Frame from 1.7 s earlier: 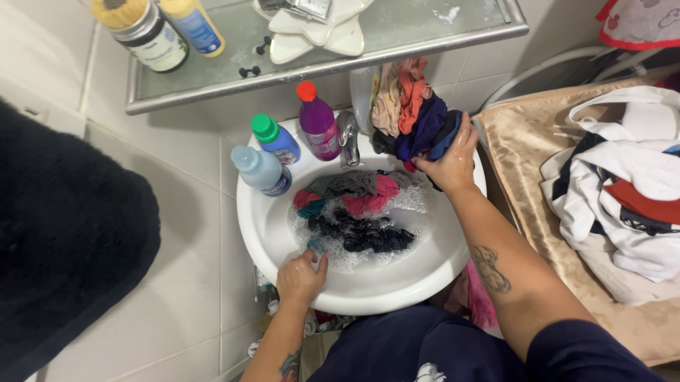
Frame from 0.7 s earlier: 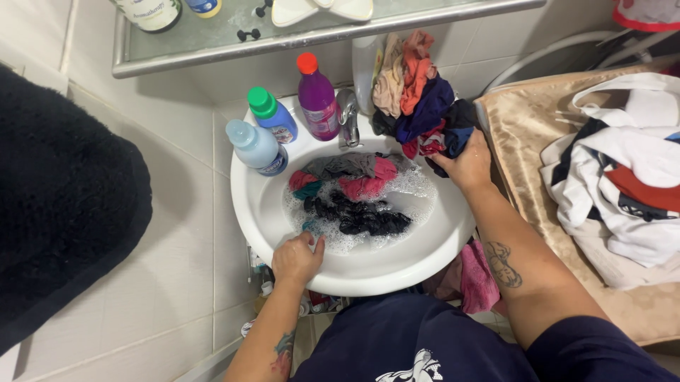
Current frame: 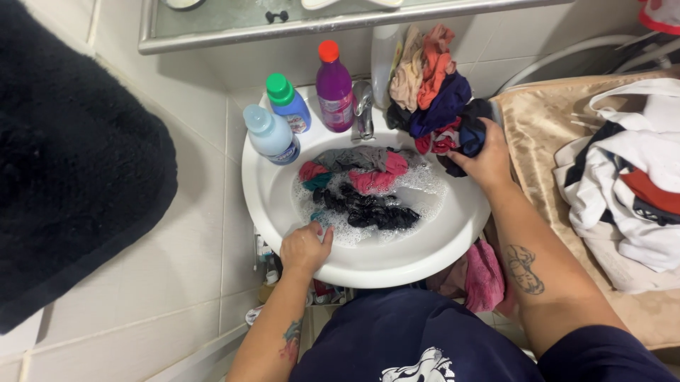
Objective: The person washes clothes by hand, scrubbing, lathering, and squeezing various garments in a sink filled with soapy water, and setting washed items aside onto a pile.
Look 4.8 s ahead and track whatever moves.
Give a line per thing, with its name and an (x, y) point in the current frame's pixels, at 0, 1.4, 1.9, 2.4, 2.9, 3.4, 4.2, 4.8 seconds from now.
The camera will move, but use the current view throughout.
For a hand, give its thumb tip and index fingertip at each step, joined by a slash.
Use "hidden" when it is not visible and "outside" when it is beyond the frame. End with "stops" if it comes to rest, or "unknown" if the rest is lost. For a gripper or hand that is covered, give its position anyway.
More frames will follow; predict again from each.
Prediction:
teal underwear: (317, 184) (317, 184) (317, 184) (317, 184) (317, 184) (335, 188) (357, 146) (380, 154)
black garment: (368, 209) (378, 191) (384, 185) (371, 223) (389, 218) stops
pink garment: (377, 176) (400, 160) (407, 147) (373, 218) (374, 205) (387, 203) (399, 196) (399, 196)
gray and black patterned garment: (368, 158) (367, 170) (373, 166) (388, 162) (393, 175) (376, 178) hidden hidden
left hand: (332, 229)/(318, 236) (337, 235)/(323, 227) (342, 240)/(324, 216) (341, 233)/(326, 229) (332, 231)/(322, 233) (355, 232)/(348, 212) (332, 143)/(313, 118) (303, 147)/(299, 137)
right hand: (448, 154)/(480, 116) (395, 183)/(384, 165) (407, 181)/(399, 150) (365, 210)/(370, 180) (364, 189)/(374, 160) (384, 176)/(387, 171) (400, 134)/(390, 128) (450, 111)/(439, 113)

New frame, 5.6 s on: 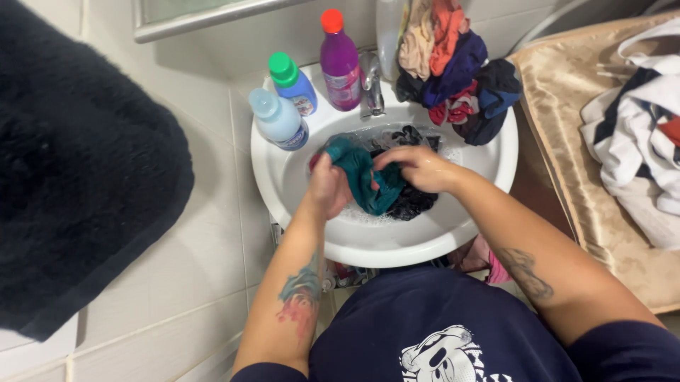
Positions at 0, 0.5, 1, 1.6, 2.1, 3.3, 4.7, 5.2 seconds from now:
teal underwear: (367, 177) (365, 166) (384, 164) (376, 208) (395, 207) (378, 202) (371, 185) (374, 156)
left hand: (331, 146)/(370, 159) (322, 137)/(341, 152) (342, 142)/(346, 142) (360, 175)/(379, 182) (352, 189)/(363, 192) (369, 171)/(377, 176) (367, 209)/(355, 180) (378, 176)/(369, 169)
right hand: (410, 177)/(382, 173) (420, 169)/(409, 146) (444, 155)/(452, 148) (362, 172)/(363, 184) (346, 194)/(345, 197) (366, 153)/(368, 175) (375, 201)/(375, 185) (390, 127)/(385, 124)

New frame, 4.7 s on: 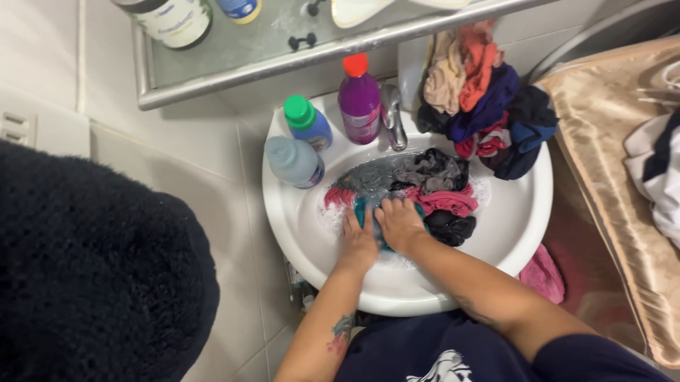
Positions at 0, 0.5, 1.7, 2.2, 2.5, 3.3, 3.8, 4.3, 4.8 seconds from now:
teal underwear: (380, 215) (388, 197) (402, 219) (391, 227) (391, 230) (514, 114) (516, 122) stops
gray underwear: (370, 175) (370, 175) (370, 175) (370, 175) (370, 175) (370, 175) (361, 184) (376, 193) (386, 204)
left hand: (376, 240)/(362, 209) (389, 211)/(378, 200) (391, 179)/(399, 182) (406, 185)/(400, 206) (383, 180)/(385, 190) (368, 258)/(358, 258) (372, 259)/(360, 264) (371, 257)/(357, 260) (392, 223)/(361, 197)
right hand: (384, 232)/(384, 214) (407, 171)/(401, 167) (400, 212)/(398, 214) (375, 243)/(381, 238) (391, 240)/(398, 231) (494, 127)/(541, 88) (395, 202)/(380, 179) (386, 236)/(377, 220) (393, 195)/(391, 187)

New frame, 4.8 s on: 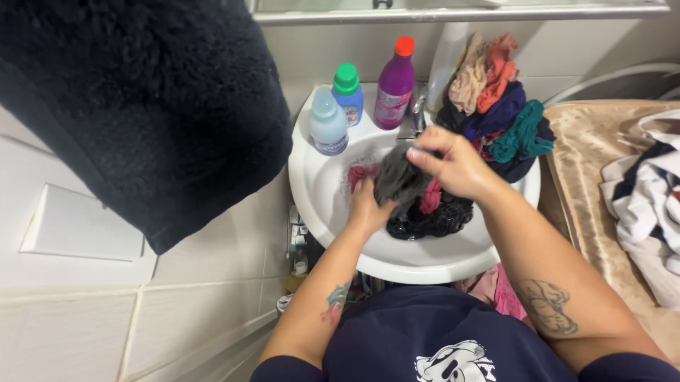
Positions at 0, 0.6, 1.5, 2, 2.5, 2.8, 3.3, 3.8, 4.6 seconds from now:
gray underwear: (399, 176) (411, 166) (390, 190) (409, 194) (405, 188) (402, 192) (391, 202) (393, 216) (417, 177)
left hand: (397, 204)/(375, 177) (363, 161)/(352, 164) (355, 203)/(343, 186) (365, 190)/(365, 184) (372, 177)/(395, 184) (383, 198)/(392, 207) (371, 198)/(369, 185) (375, 213)/(368, 208) (373, 164)/(387, 171)
right hand: (412, 158)/(410, 155) (481, 137)/(477, 133) (421, 178)/(413, 166) (441, 179)/(443, 179) (379, 196)/(381, 198) (382, 202)/(380, 205) (391, 197)/(396, 186) (386, 210)/(383, 196) (449, 160)/(445, 155)

